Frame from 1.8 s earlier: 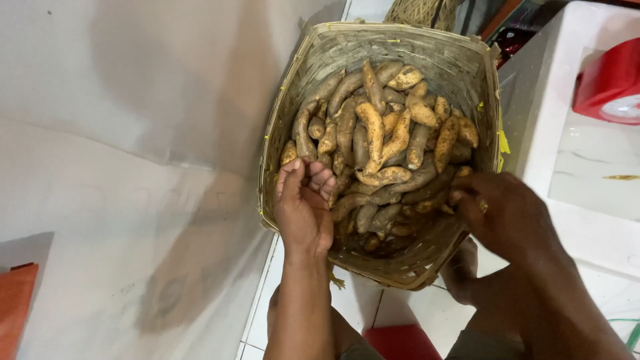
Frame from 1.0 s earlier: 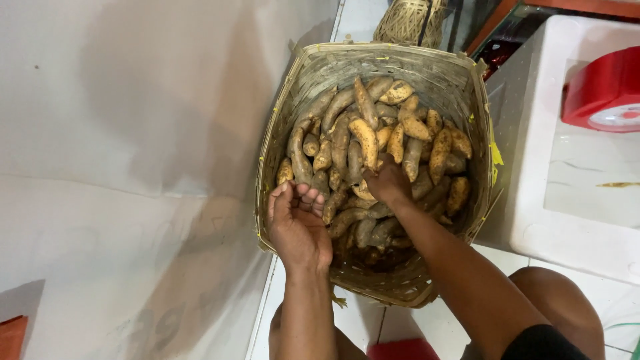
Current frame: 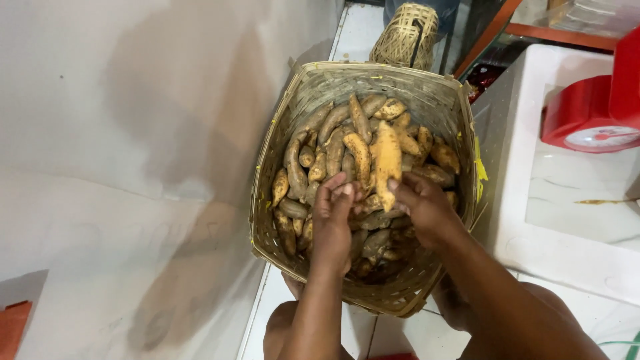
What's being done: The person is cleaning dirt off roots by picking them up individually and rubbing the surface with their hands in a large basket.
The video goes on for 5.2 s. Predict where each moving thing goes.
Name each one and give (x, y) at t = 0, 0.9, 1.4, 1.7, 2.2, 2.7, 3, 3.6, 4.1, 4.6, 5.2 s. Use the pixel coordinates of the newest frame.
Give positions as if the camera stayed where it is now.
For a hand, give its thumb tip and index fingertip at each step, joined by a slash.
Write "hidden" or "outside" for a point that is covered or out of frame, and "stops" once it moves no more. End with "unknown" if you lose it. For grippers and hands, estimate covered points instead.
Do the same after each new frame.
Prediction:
long yellow sweet potato with dirt patches: (387, 163) (412, 169) (408, 206) (406, 136) (392, 151) (395, 167) (376, 157) (384, 169) (411, 186) (409, 184) (418, 191)
left hand: (347, 187)/(344, 178) (376, 185)/(387, 180) (401, 228)/(396, 202) (315, 182)/(311, 174) (322, 186)/(317, 175) (329, 188)/(325, 177) (351, 184)/(341, 169) (359, 187)/(352, 177) (373, 194)/(398, 190) (375, 191)/(396, 190) (393, 201)/(393, 192)
right hand: (388, 180)/(384, 173) (399, 203)/(411, 154) (412, 216)/(398, 197) (437, 154)/(436, 143) (408, 166)/(413, 161) (409, 184)/(418, 173) (401, 188)/(406, 177) (380, 234)/(389, 176) (403, 192)/(409, 161) (391, 195)/(389, 178) (413, 175)/(393, 181)

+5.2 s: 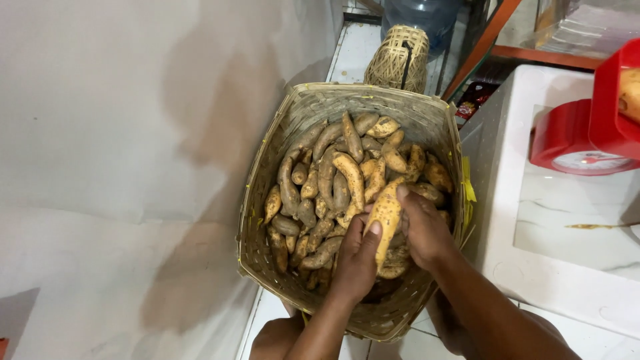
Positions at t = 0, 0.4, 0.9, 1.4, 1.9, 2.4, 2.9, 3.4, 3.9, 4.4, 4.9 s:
long yellow sweet potato with dirt patches: (386, 218) (389, 218) (393, 219) (382, 207) (391, 213) (387, 210) (391, 215) (392, 224) (397, 225) (395, 229) (390, 222)
left hand: (372, 222)/(377, 212) (375, 219)/(389, 210) (384, 226)/(381, 213) (385, 221)/(382, 219) (391, 228)/(385, 220) (394, 228)/(382, 212) (384, 225)/(393, 221) (373, 222)/(399, 237) (378, 224)/(403, 246) (377, 222)/(405, 244) (369, 219)/(394, 233)
right hand: (396, 196)/(378, 201) (403, 185)/(378, 196) (401, 187)/(377, 204) (401, 190)/(366, 211) (410, 180)/(371, 205) (400, 190)/(375, 195) (403, 188)/(373, 202) (409, 179)/(373, 213) (412, 184)/(376, 217) (413, 182)/(376, 219) (392, 196)/(380, 230)

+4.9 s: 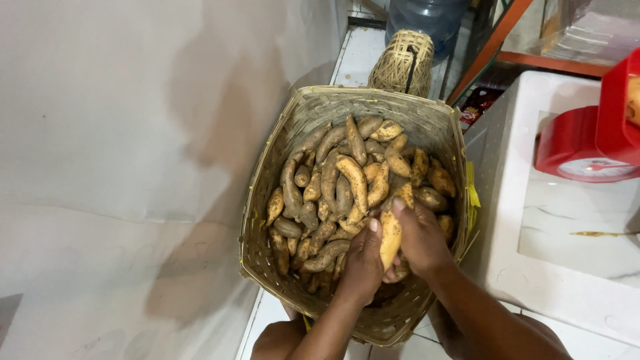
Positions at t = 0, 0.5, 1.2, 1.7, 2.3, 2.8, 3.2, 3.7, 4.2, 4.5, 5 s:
long yellow sweet potato with dirt patches: (394, 226) (397, 229) (378, 220) (387, 233) (385, 220) (385, 228) (380, 228) (389, 235) (385, 234) (382, 234) (375, 228)
left hand: (373, 222)/(398, 237) (377, 223)/(398, 238) (355, 215)/(389, 231) (364, 219)/(404, 233) (364, 217)/(387, 214) (363, 218)/(396, 231) (358, 214)/(391, 233) (367, 219)/(399, 236) (369, 216)/(400, 246) (366, 216)/(400, 247) (357, 212)/(387, 227)
right hand: (397, 200)/(384, 233) (410, 190)/(383, 222) (365, 228)/(366, 218) (397, 198)/(378, 238) (376, 216)/(373, 217) (384, 205)/(376, 229) (378, 214)/(369, 227) (396, 195)/(379, 236) (411, 182)/(380, 202) (406, 183)/(376, 196) (386, 205)/(377, 198)

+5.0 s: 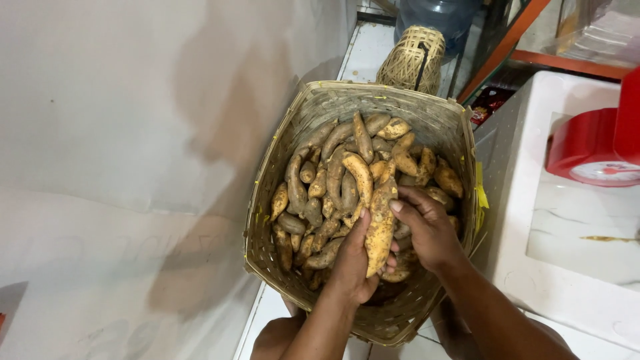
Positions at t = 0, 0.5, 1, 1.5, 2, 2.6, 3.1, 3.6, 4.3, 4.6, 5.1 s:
long yellow sweet potato with dirt patches: (381, 226) (382, 228) (385, 230) (388, 227) (396, 218) (405, 213) (417, 216) (421, 215) (411, 232) (419, 224) (401, 224)
left hand: (364, 210)/(394, 226) (363, 211)/(400, 236) (365, 211)/(403, 240) (377, 214)/(396, 216) (408, 234)/(387, 231) (399, 230)/(397, 229) (403, 241)/(402, 229) (414, 246)/(403, 221) (384, 228)/(420, 240) (413, 243)/(422, 231) (382, 225)/(408, 235)
right hand: (394, 203)/(384, 196) (396, 206)/(387, 200) (403, 199)/(399, 191) (384, 216)/(382, 199) (411, 187)/(393, 210) (423, 187)/(405, 198) (443, 192)/(426, 214) (449, 181)/(430, 196) (432, 203)/(402, 216) (439, 187)/(401, 200) (414, 205)/(391, 177)

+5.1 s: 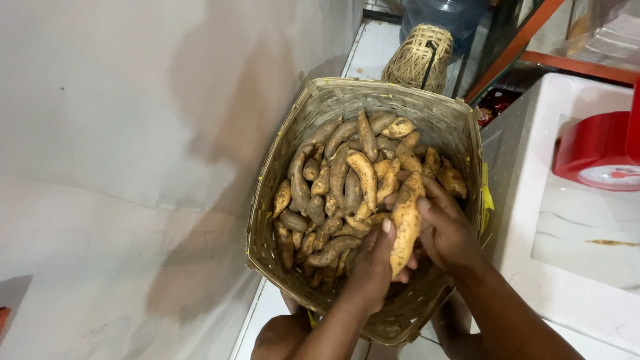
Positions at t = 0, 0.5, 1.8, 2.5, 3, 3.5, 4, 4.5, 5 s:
long yellow sweet potato with dirt patches: (406, 222) (406, 213) (409, 221) (400, 219) (384, 201) (383, 202) (386, 212) (401, 217) (405, 222)
left hand: (387, 223)/(411, 233) (397, 226)/(402, 235) (399, 226)/(401, 218) (379, 216)/(382, 211) (376, 215)/(376, 217) (374, 215)/(377, 224) (367, 211)/(393, 218) (391, 219)/(400, 204) (408, 241)/(397, 221)
right hand: (421, 203)/(397, 175) (406, 193)/(396, 178) (400, 194)/(389, 204) (432, 174)/(420, 207) (404, 206)/(403, 195) (408, 197)/(409, 197) (413, 186)/(404, 178) (399, 204)/(388, 192) (417, 194)/(388, 203)

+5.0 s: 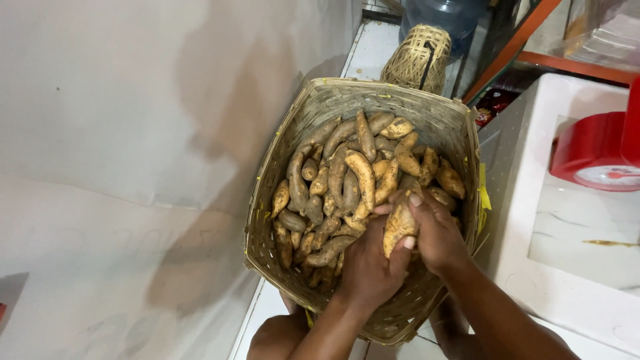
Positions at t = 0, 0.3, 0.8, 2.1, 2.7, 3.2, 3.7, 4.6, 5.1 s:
long yellow sweet potato with dirt patches: (402, 222) (404, 220) (402, 235) (405, 223) (404, 215) (391, 209) (393, 211) (384, 204) (356, 201)
left hand: (405, 241)/(394, 221) (394, 227)/(403, 224) (388, 227)/(404, 225) (410, 241)/(393, 216) (405, 231)/(393, 220) (394, 225)/(378, 215) (397, 228)/(378, 209) (384, 216)/(383, 221) (347, 207)/(339, 205)
right hand: (414, 194)/(386, 203) (418, 193)/(387, 191) (419, 196)/(390, 208) (429, 185)/(390, 208) (432, 182)/(404, 181) (411, 196)/(408, 179) (414, 197)/(410, 185) (418, 188)/(420, 182) (367, 235)/(370, 190)

